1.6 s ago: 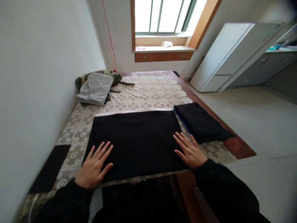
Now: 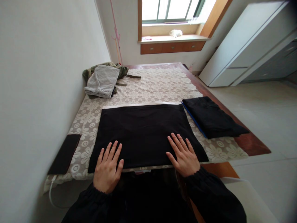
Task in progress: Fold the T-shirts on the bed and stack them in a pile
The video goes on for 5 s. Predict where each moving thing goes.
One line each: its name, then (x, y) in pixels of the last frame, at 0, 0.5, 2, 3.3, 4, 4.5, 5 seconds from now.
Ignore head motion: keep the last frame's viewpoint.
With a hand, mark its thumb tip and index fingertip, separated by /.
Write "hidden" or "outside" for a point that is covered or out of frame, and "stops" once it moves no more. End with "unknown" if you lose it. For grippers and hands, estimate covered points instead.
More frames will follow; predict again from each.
black T-shirt with white hem: (145, 133) (145, 133) (146, 132) (146, 141) (144, 130) stops
left hand: (121, 161)/(123, 145) (96, 172)/(102, 157) (94, 174)/(95, 166) unknown
right hand: (168, 152)/(169, 137) (201, 157)/(199, 145) (212, 132)/(210, 132) (234, 151)/(229, 149) (187, 112)/(187, 112) (184, 114)/(183, 111) (184, 112)/(184, 110)

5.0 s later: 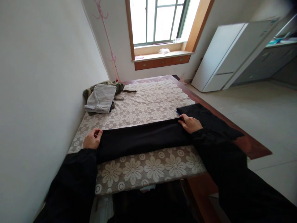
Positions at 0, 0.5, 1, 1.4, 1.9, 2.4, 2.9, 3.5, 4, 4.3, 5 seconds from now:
left hand: (101, 131)/(101, 131) (104, 133)/(102, 132) (107, 151)/(106, 144) (137, 147)/(139, 137) (140, 143)/(140, 132) (133, 144)/(131, 132) (127, 140)/(126, 132) (137, 126)/(139, 122) (138, 126)/(139, 126) (137, 126)/(139, 126) (135, 125)/(139, 125)
right hand: (179, 121)/(179, 118) (179, 122)/(176, 117) (179, 138)/(175, 134) (146, 148)/(139, 138) (143, 144)/(139, 132) (153, 138)/(150, 127) (154, 134)/(153, 124) (143, 126)/(142, 119) (144, 126)/(141, 123) (144, 125)/(144, 125) (146, 125)/(145, 125)

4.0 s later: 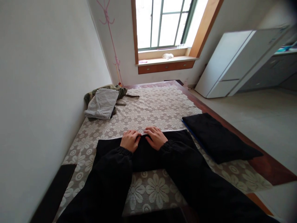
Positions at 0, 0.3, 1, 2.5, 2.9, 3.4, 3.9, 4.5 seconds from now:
right hand: (147, 138)/(143, 133) (147, 136)/(146, 136) stops

